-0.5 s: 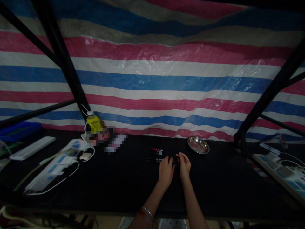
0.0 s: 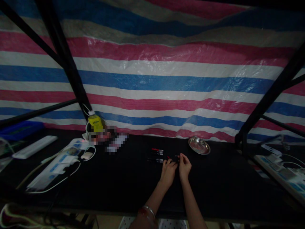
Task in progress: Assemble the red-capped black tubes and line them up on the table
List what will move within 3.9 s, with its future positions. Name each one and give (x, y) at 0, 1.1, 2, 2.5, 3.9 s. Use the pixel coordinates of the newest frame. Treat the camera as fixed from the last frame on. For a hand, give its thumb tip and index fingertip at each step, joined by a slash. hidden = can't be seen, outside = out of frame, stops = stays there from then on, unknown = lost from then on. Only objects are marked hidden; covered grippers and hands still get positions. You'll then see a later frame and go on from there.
left hand: (175, 167)/(180, 166) (170, 162)/(173, 160) (168, 161)/(170, 159) (156, 157)/(155, 153) (151, 157)/(153, 153)
right hand: (181, 155)/(180, 154) (174, 156)/(175, 155) (170, 156)/(172, 156) (171, 155)/(173, 154) (166, 153)/(169, 150)

